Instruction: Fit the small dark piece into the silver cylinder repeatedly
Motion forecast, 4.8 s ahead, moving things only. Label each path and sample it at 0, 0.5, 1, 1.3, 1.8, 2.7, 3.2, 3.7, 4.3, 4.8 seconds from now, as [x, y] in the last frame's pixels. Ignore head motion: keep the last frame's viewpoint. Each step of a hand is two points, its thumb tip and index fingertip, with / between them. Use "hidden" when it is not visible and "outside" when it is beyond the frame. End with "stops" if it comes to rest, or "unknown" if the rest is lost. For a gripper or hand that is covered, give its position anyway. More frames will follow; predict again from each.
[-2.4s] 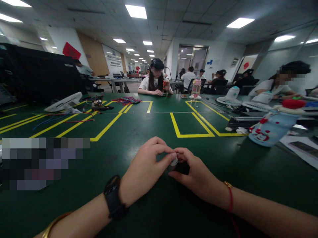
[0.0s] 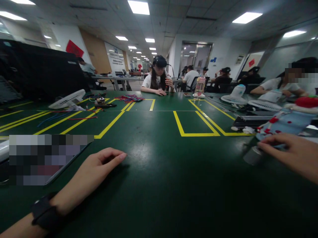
small silver cylinder: [252, 156] [252, 156] [253, 156] [243, 150] [180, 160] [196, 156] [243, 152] [243, 153] [243, 153] [240, 152]
small dark piece: [258, 146] [258, 147] [231, 150] [213, 152] [180, 156] [176, 164] [173, 168] [208, 158] [247, 146] [220, 150]
left hand: [125, 155]/[126, 157] [125, 156]/[126, 157] [125, 156]/[126, 158] [125, 156]/[126, 158] [145, 160]/[145, 158] [172, 165]/[173, 158] [129, 156]/[131, 155] [132, 157]/[133, 158] stops
right hand: [258, 143]/[261, 144] [262, 147]/[264, 147] [263, 151]/[260, 146] [247, 151]/[244, 142] [182, 168]/[177, 149] [198, 161]/[197, 145] [239, 155]/[242, 139] [184, 163]/[183, 160] [249, 145]/[252, 145] [245, 151]/[243, 144]

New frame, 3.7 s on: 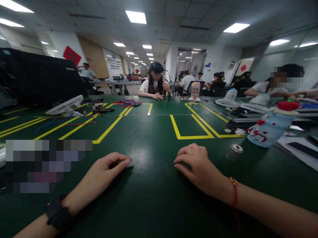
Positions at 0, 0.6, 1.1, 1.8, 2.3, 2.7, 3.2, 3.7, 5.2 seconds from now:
small silver cylinder: [234, 153] [234, 153] [231, 153] [172, 164] [178, 163] [192, 158] [243, 152] [243, 152] [173, 164]
small dark piece: [203, 159] [238, 147] [213, 151] [171, 157] [169, 160] [169, 171] [169, 171] [198, 151] [175, 156]
left hand: [131, 160]/[132, 161] [132, 161]/[132, 161] [131, 161]/[132, 161] [142, 164]/[144, 160] [169, 158]/[170, 159] [164, 165]/[163, 159] [128, 160]/[129, 159] [132, 164]/[132, 163] [133, 166]/[133, 165]
right hand: [180, 164]/[179, 162] [240, 145]/[242, 146] [236, 151]/[234, 145] [174, 176]/[169, 150] [178, 173]/[175, 156] [193, 164]/[191, 150] [226, 158]/[231, 140] [204, 154]/[202, 152] [178, 168]/[174, 158]

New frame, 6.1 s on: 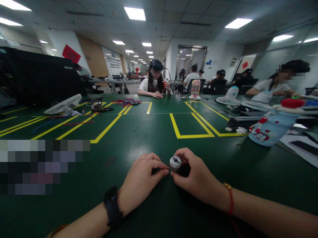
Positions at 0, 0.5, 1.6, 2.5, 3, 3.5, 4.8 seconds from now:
small silver cylinder: [175, 165] [233, 151] [236, 152] [236, 152] [186, 158] [172, 164] [238, 150]
small dark piece: [168, 165] [167, 172] [242, 145] [240, 145] [207, 151] [173, 156] [169, 169]
left hand: [168, 170]/[171, 171] [137, 156]/[139, 154] [129, 156]/[131, 159] [129, 158]/[130, 161] [130, 158]/[131, 161] [171, 157]/[173, 157] [124, 161]/[125, 158]
right hand: [176, 173]/[175, 160] [227, 154]/[234, 144] [247, 145]/[249, 146] [245, 147]/[240, 140] [190, 161]/[185, 147] [173, 174]/[173, 150] [176, 171]/[171, 162]

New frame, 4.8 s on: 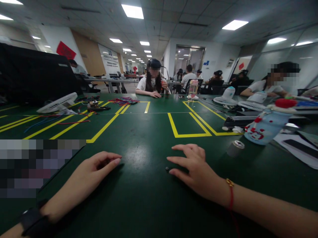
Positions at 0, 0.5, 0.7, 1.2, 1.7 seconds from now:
small silver cylinder: [235, 149] [235, 149] [235, 149] [235, 149] [174, 163]
small dark piece: [167, 169] [242, 138] [241, 140] [239, 144] [177, 155]
right hand: [174, 170]/[169, 162] [242, 135]/[246, 137] unknown

